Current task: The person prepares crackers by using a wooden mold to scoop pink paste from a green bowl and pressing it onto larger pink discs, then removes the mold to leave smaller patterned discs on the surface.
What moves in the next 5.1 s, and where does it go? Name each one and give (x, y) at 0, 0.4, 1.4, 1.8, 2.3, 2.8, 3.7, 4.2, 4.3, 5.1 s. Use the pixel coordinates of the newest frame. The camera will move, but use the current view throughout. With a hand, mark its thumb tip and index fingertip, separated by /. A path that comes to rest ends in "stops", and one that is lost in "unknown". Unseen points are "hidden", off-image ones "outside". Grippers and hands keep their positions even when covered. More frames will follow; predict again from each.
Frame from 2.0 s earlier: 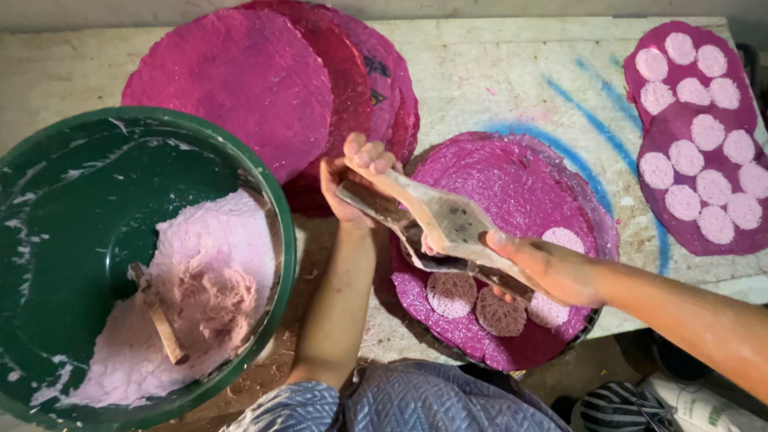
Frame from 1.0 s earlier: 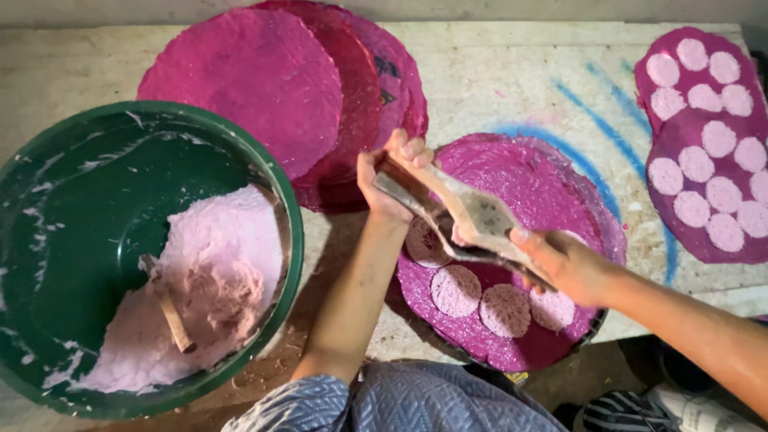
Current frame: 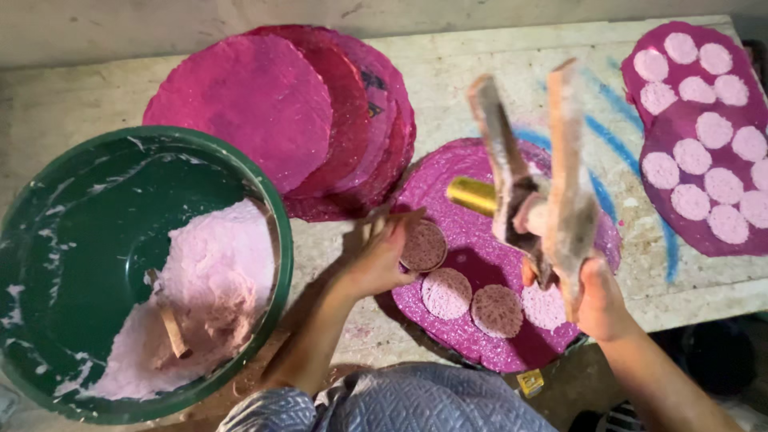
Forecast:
wooden press mold with brass barrel: (540, 210) (592, 220) (465, 192) (458, 173) (468, 170) (460, 170) (598, 221) (639, 261) (641, 264) outside
thin white ring: (421, 245) (446, 198) (447, 203) (447, 203) (447, 203) (447, 203) (452, 208) (492, 249) (490, 249) (459, 242)
left hand: (420, 278)/(420, 208) (448, 224)/(447, 150) (375, 130)/(391, 139) (368, 103)/(387, 117) (382, 108)/(397, 119) (367, 99)/(398, 96) (462, 231)/(446, 174) (486, 291)/(486, 250) (480, 289)/(475, 256) outside
right hand: (602, 265)/(525, 251) (654, 277)/(570, 250) (507, 193)/(520, 232) (498, 180)/(498, 193) (512, 176)/(517, 203) (506, 182)/(496, 201) (641, 279)/(581, 253) (671, 318)/(603, 300) (677, 324)/(611, 295) outside

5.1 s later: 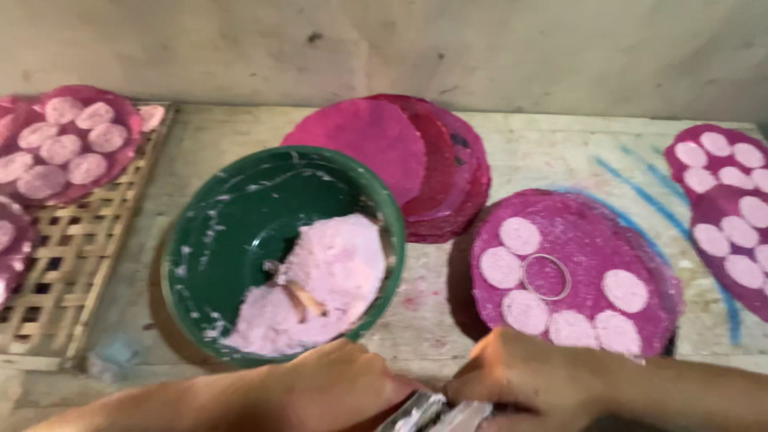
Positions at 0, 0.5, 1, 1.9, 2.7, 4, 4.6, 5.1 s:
wooden press mold with brass barrel: (434, 415) (194, 299) (166, 213) (184, 208) (238, 226) (244, 223) (237, 178) (236, 141)
wooden-handled spatula: (298, 292) (298, 292) (272, 258) (296, 293) (229, 235) (247, 241) (306, 239) (299, 272)
left hand: (388, 419)/(424, 404) (192, 329)/(235, 309) (189, 234)/(169, 202) (198, 209)/(194, 177) (239, 251)/(245, 195) (255, 245)/(264, 181) (254, 203)/(243, 154) (256, 167)/(251, 146)
right hand: outside/(478, 414) (378, 244)/(378, 244) (286, 276)/(282, 260) (310, 300)/(308, 291) (273, 261)/(263, 236) (287, 272)/(280, 247) (321, 269)/(317, 252) (323, 297)/(323, 267)

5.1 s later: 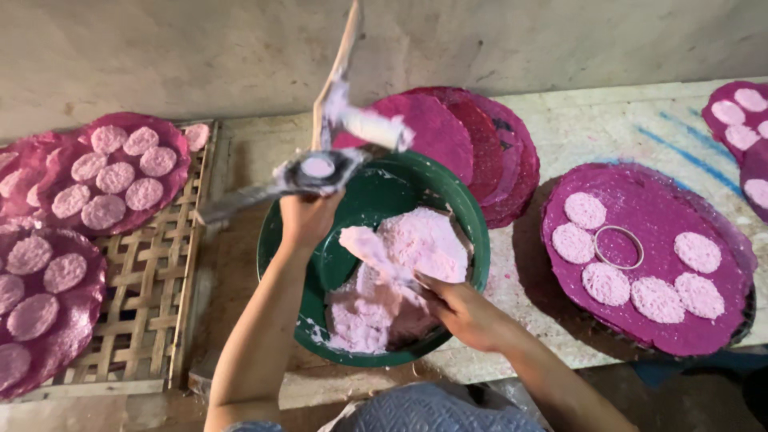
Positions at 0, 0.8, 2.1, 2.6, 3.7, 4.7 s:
wooden press mold with brass barrel: (319, 158) (671, 336) (671, 222) (677, 223) (666, 215) outside
thin white ring: (618, 247) (618, 247) (618, 247) (618, 247) (618, 247) (670, 233)
wooden-handled spatula: (402, 278) (400, 304) stops
left hand: (343, 181)/(332, 161) (646, 356)/(642, 328) (568, 174)/(582, 166) (574, 176)/(586, 169) (578, 156)/(597, 153) (674, 263)/(668, 195)
right hand: (428, 300)/(418, 270) outside (726, 228)/(708, 259) (732, 225)/(749, 270) (713, 226)/(714, 258) outside

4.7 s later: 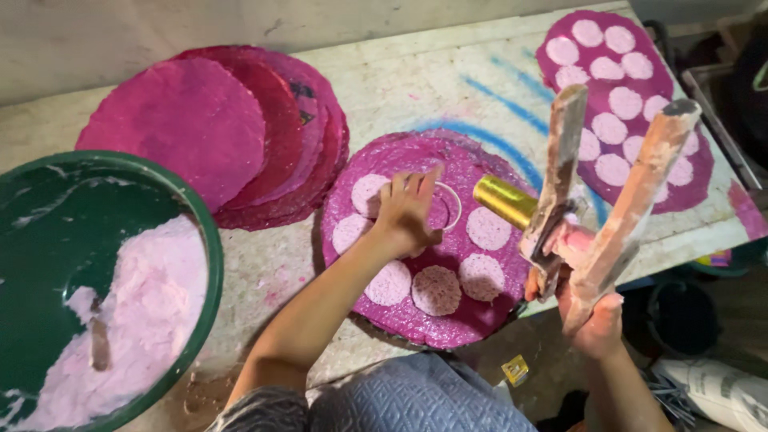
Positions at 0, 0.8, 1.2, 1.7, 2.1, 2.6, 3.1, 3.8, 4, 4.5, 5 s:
wooden press mold with brass barrel: (574, 240) (473, 195) (447, 196) (445, 180) (458, 185) (452, 171) (557, 184) (616, 238) (553, 227) (381, 412) outside
thin white ring: (437, 206) (438, 211) (438, 211) (438, 211) (438, 211) (438, 211) (444, 214) (424, 170) (413, 160) stops
wooden-handled spatula: (98, 336) (98, 336) (98, 336) (98, 336) (98, 336) (98, 336) (98, 336) (98, 336) (98, 336) (98, 336) (94, 308)
left hand: (439, 240)/(433, 165) (372, 124)/(401, 132) (361, 148)/(379, 149) (367, 123)/(380, 128) (378, 133)/(394, 135) (376, 109)/(394, 117) (451, 249)/(439, 173) (441, 199)/(421, 129) (471, 250)/(493, 159) outside/(357, 418) outside/(42, 430)
right hand: (627, 308)/(558, 240) (518, 200)/(520, 246) (483, 200)/(506, 246) (481, 189)/(488, 212) (497, 186)/(515, 226) (492, 179)/(495, 199) (590, 229)/(534, 236) (639, 301)/(581, 261) (558, 299)/(544, 277) outside/(447, 408) (201, 354)/(176, 347)

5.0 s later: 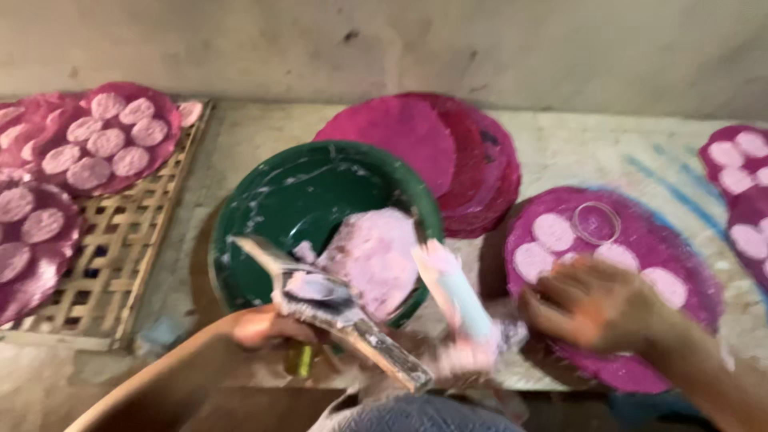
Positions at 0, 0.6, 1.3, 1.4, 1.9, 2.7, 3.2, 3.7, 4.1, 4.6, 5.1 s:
wooden press mold with brass barrel: (330, 306) (213, 189) (289, 244) (279, 234) (261, 211) (260, 166) (362, 225) (574, 373) (634, 330) outside (693, 295)
wooden-handled spatula: (327, 266) (318, 243) (318, 269) (324, 264) (314, 239) (336, 231) (320, 275) stops
round tray with magenta sheets: (612, 286) (612, 286) (612, 286) (612, 286) (612, 286) (612, 286) (612, 286) (612, 286) (612, 286) (588, 303) (604, 288)
left hand: (323, 342)/(354, 333) (235, 215)/(225, 184) (298, 271)/(308, 223) (286, 270)/(294, 218) (273, 229)/(267, 167) (275, 180)/(256, 137) (353, 263)/(369, 260) (555, 408)/(582, 389) (628, 372)/(645, 346) (532, 215)/(535, 216) (521, 310)/(499, 285)
right hand: (539, 306)/(527, 294) (327, 256)/(330, 244) (309, 277)/(292, 251) (335, 290)/(309, 261) (317, 258)/(309, 233) (319, 249)/(318, 224) (443, 226)/(413, 169) outside/(696, 397) (727, 402)/(642, 342) outside/(727, 369) (739, 368)/(668, 332)

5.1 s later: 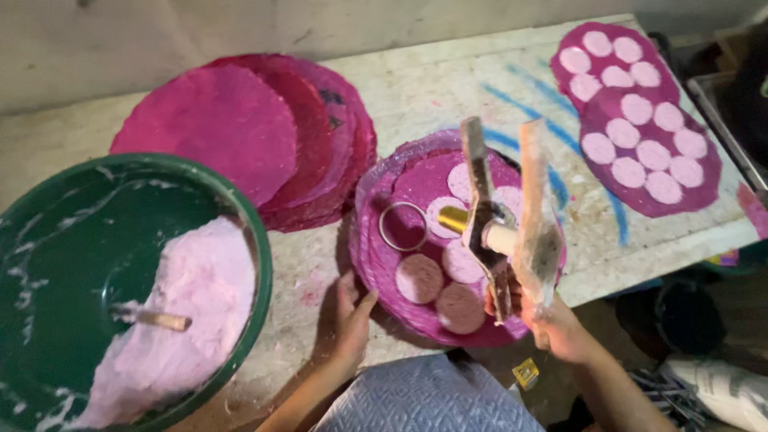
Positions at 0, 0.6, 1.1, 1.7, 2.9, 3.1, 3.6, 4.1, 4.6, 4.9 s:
wooden press mold with brass barrel: (506, 238) (461, 248) (443, 241) (444, 233) (429, 233) (473, 230) (591, 253) (572, 249) (406, 190) (388, 192)
thin white ring: (403, 227) (403, 227) (403, 227) (403, 227) (403, 227) (403, 227) (409, 253) (395, 218) (385, 213) (385, 213)
left hand: (375, 286)/(354, 263) (356, 196)/(374, 170) (334, 180)/(350, 175) (351, 174)/(370, 171) (336, 158)/(379, 157) (383, 224)/(387, 195) (415, 276)/(393, 216) (404, 234)/(351, 166) (290, 139)/(327, 144) (284, 153)/(311, 158)
right hand: (538, 307)/(497, 276) (530, 251)/(502, 283) (494, 240)/(474, 265) (488, 242)/(503, 284) (479, 255)/(466, 274) (534, 272)/(488, 283) (649, 308)/(566, 262) (622, 304)/(545, 291) (448, 178)/(467, 226) (422, 184)/(448, 222)

